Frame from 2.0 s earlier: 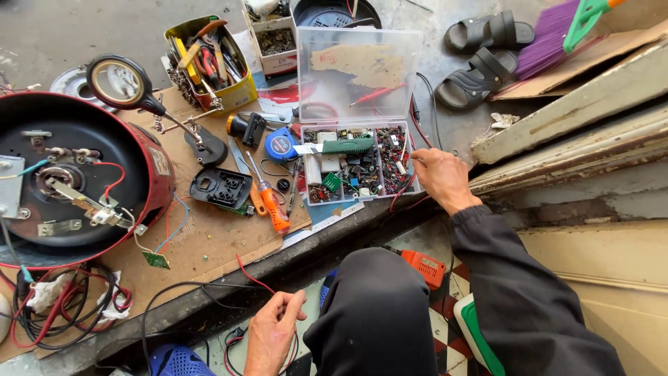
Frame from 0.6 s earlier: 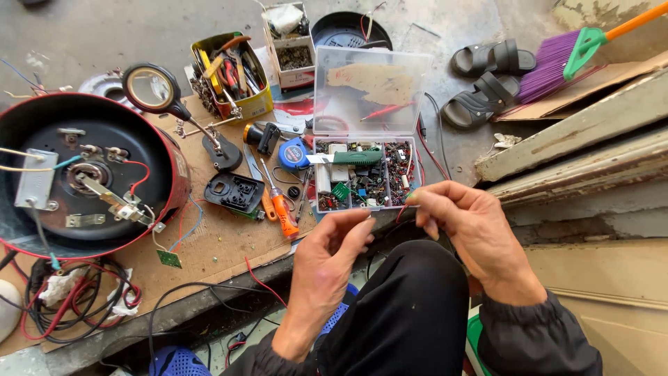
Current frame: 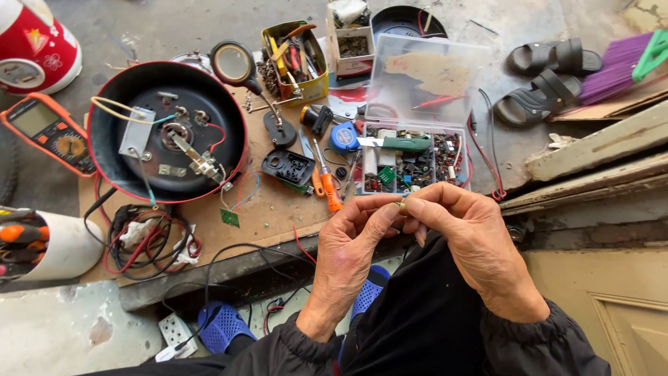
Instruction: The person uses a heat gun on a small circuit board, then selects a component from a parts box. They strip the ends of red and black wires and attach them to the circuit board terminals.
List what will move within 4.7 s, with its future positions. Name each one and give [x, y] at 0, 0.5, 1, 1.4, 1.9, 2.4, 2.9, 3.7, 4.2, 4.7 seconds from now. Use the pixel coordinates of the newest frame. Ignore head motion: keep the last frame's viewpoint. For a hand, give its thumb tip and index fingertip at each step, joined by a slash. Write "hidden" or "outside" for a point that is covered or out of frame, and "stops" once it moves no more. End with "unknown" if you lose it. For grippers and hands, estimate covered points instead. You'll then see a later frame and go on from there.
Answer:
small green LED component: [402, 205] [380, 201] [387, 201] [393, 195] [393, 196] [392, 197] [391, 197] [386, 198] stops
left hand: [393, 216]/[401, 202] [365, 211]/[376, 202] [378, 211]/[386, 208] [364, 199]/[373, 195] [383, 212]/[392, 198] [383, 212]/[390, 198] [382, 211]/[389, 200] [376, 209]/[384, 203] [371, 209]/[379, 203] [371, 210]/[379, 200]
right hand: [415, 207]/[408, 212] [393, 217]/[386, 192] [394, 215]/[393, 205] [400, 208]/[403, 200] [404, 203]/[401, 201] [404, 201]/[402, 206] [403, 204]/[401, 204] [394, 211]/[395, 203] stops

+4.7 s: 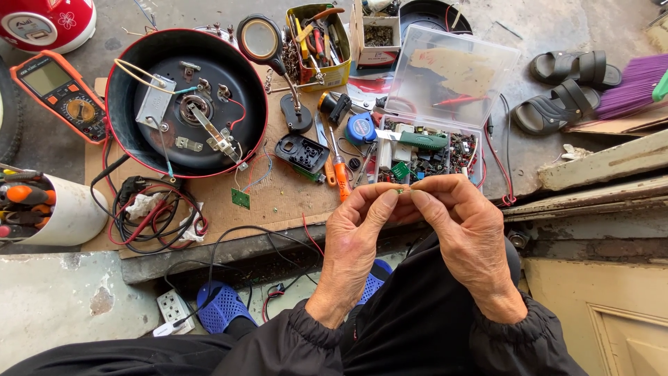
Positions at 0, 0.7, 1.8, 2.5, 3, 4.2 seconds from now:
small green LED component: [403, 190] [409, 184] [424, 180] hidden hidden hidden
left hand: [393, 200]/[400, 191] [404, 212]/[409, 181] [426, 215]/[422, 180] [302, 274]/[305, 282] [304, 268]/[306, 272] [291, 274]/[302, 288]
right hand: [417, 203]/[416, 191] [420, 198]/[423, 184] [434, 192]/[431, 182] [460, 173]/[459, 168] [486, 135]/[487, 145] [256, 228]/[257, 220]

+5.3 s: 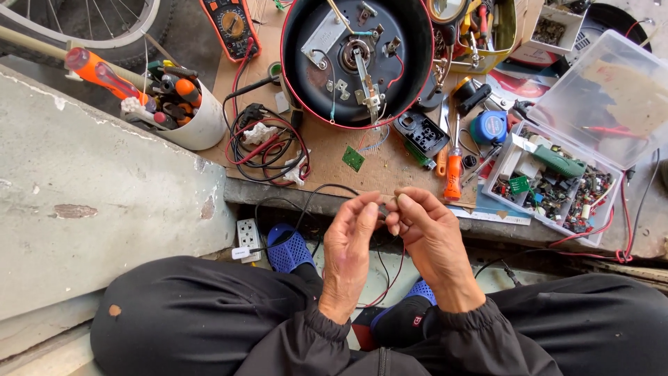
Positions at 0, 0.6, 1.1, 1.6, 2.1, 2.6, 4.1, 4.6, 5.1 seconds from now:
small green LED component: [395, 198] [415, 211] hidden hidden hidden hidden hidden hidden hidden
thin red and black wire lead: [398, 267] [398, 267] [398, 267] [398, 267] [398, 267] [398, 267] [403, 272] [383, 289] [383, 281]
left hand: [372, 212]/[380, 198] [410, 218]/[414, 206] [375, 219]/[372, 210] [384, 219]/[384, 211] [413, 214]/[423, 233] [416, 218]/[426, 232] [351, 207]/[348, 204] [333, 206]/[333, 199] [345, 214]/[343, 202]
right hand: [408, 202]/[401, 191] [426, 210]/[426, 204] [395, 177]/[393, 172] [428, 168]/[420, 159] [494, 198]/[498, 191] [497, 190]/[499, 200] [409, 203]/[415, 204] [364, 213]/[376, 212] [377, 216]/[380, 215]

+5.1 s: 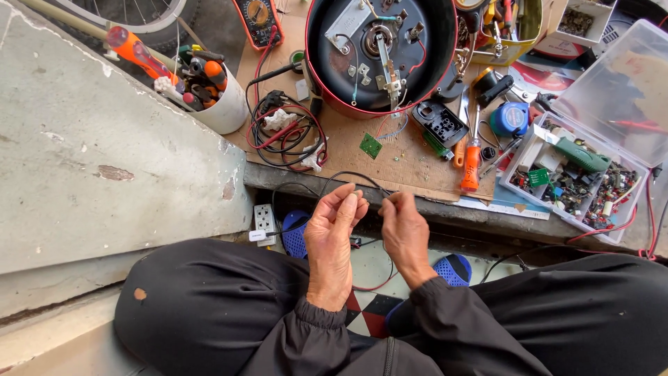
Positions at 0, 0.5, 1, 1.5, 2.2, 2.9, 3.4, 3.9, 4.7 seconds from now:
small green LED component: hidden hidden [392, 208] [399, 207] [399, 214] [426, 208] [482, 184] [492, 181] [496, 180]
thin red and black wire lead: [391, 269] [398, 259] [394, 259] [394, 260] [399, 258] [415, 251] [438, 239] [448, 233] [448, 232]
left hand: [353, 198]/[351, 187] [382, 207]/[372, 189] [388, 213]/[374, 192] [391, 217]/[390, 201] [395, 217]/[394, 210] [421, 212]/[420, 205] [478, 190]/[475, 179] [492, 191]/[489, 174] [496, 188]/[495, 170]
right hand: [385, 204]/[388, 203] [411, 204]/[404, 202] [397, 210]/[395, 208] [408, 205]/[404, 211] [435, 199]/[429, 203] [469, 181]/[464, 185] [494, 182]/[488, 185] [503, 181]/[498, 184] [506, 182]/[499, 183]

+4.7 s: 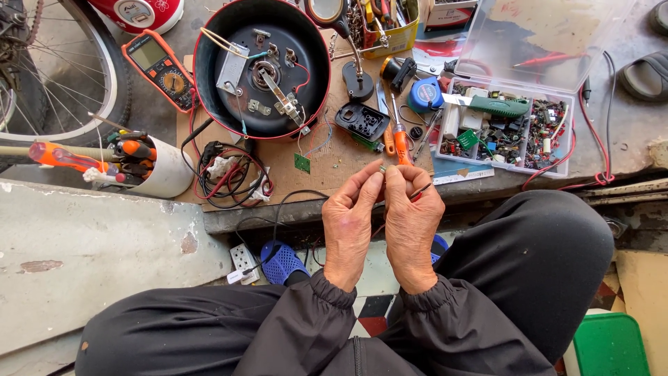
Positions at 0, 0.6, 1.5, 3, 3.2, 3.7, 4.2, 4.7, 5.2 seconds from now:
small green LED component: [382, 169] [373, 174] hidden [324, 197] [325, 197] [325, 198] [332, 200] [341, 203] [326, 219]
thin red and black wire lead: [380, 227] [376, 233] [361, 257] [343, 260] [342, 260] [347, 260] [353, 260] stops
left hand: [379, 178]/[379, 161] [368, 179]/[373, 169] [311, 187]/[313, 192] [317, 197]/[317, 193] [318, 199]/[319, 192] [328, 204]/[322, 190] [331, 205]/[327, 193] [340, 210]/[336, 197] [314, 199]/[325, 190]
right hand: [391, 168]/[390, 171] [381, 175]/[377, 178] [343, 200]/[335, 189] [325, 213]/[321, 219] [327, 213]/[321, 220] [326, 212]/[321, 217] [374, 173]/[356, 182] [355, 194]/[350, 185] [335, 214]/[340, 202]

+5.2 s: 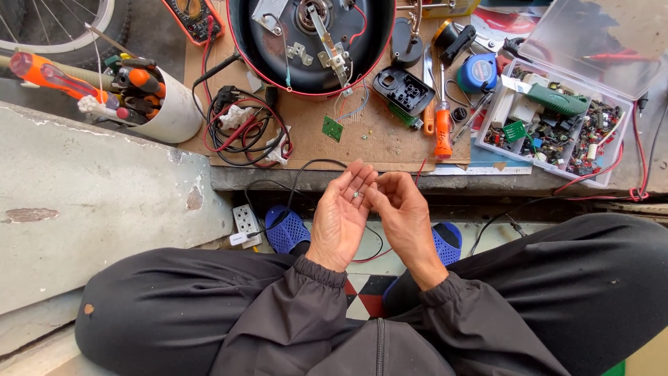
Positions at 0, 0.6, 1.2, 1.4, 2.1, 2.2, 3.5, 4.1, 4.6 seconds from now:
small green LED component: [356, 194] [353, 172] hidden hidden hidden hidden [368, 176] [374, 176] [376, 177]
left hand: [348, 171]/[358, 162] [357, 187]/[358, 156] [362, 186]/[360, 166] [365, 183]/[361, 167] [370, 183]/[362, 159] [369, 183]/[361, 159] [360, 177]/[368, 173] [364, 178]/[371, 172] [366, 179]/[365, 170]
right hand: [368, 191]/[374, 179] [379, 195]/[377, 188] [392, 183]/[390, 186] [391, 185]/[388, 171] [371, 192]/[372, 187] [370, 193]/[371, 187] [379, 188]/[370, 179] [385, 186]/[383, 178] [384, 186]/[387, 176]

